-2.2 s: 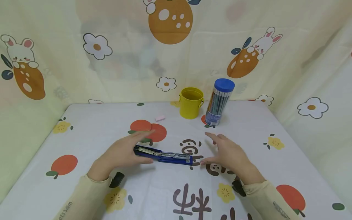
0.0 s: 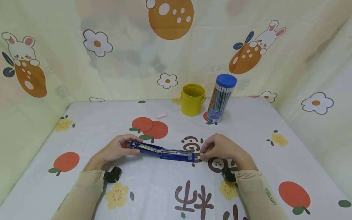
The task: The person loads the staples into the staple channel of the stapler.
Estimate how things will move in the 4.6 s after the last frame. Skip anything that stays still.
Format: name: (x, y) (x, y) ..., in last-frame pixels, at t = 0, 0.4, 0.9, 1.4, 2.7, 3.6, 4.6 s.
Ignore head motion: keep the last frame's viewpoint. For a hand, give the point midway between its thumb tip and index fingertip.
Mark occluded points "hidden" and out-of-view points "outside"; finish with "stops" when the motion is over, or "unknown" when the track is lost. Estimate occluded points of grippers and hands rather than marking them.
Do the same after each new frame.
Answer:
blue stapler: (162, 153) (162, 152) (162, 153) (162, 152) (162, 153) (162, 153) (175, 152)
strip of silver staples: (198, 154) (185, 151) (182, 152) (181, 152) hidden hidden hidden
left hand: (148, 145) (148, 145) (148, 145) (148, 145) (149, 145) (153, 139) (187, 143)
right hand: (206, 154) (194, 151) (190, 153) (189, 153) (191, 148) (192, 147) (194, 145)

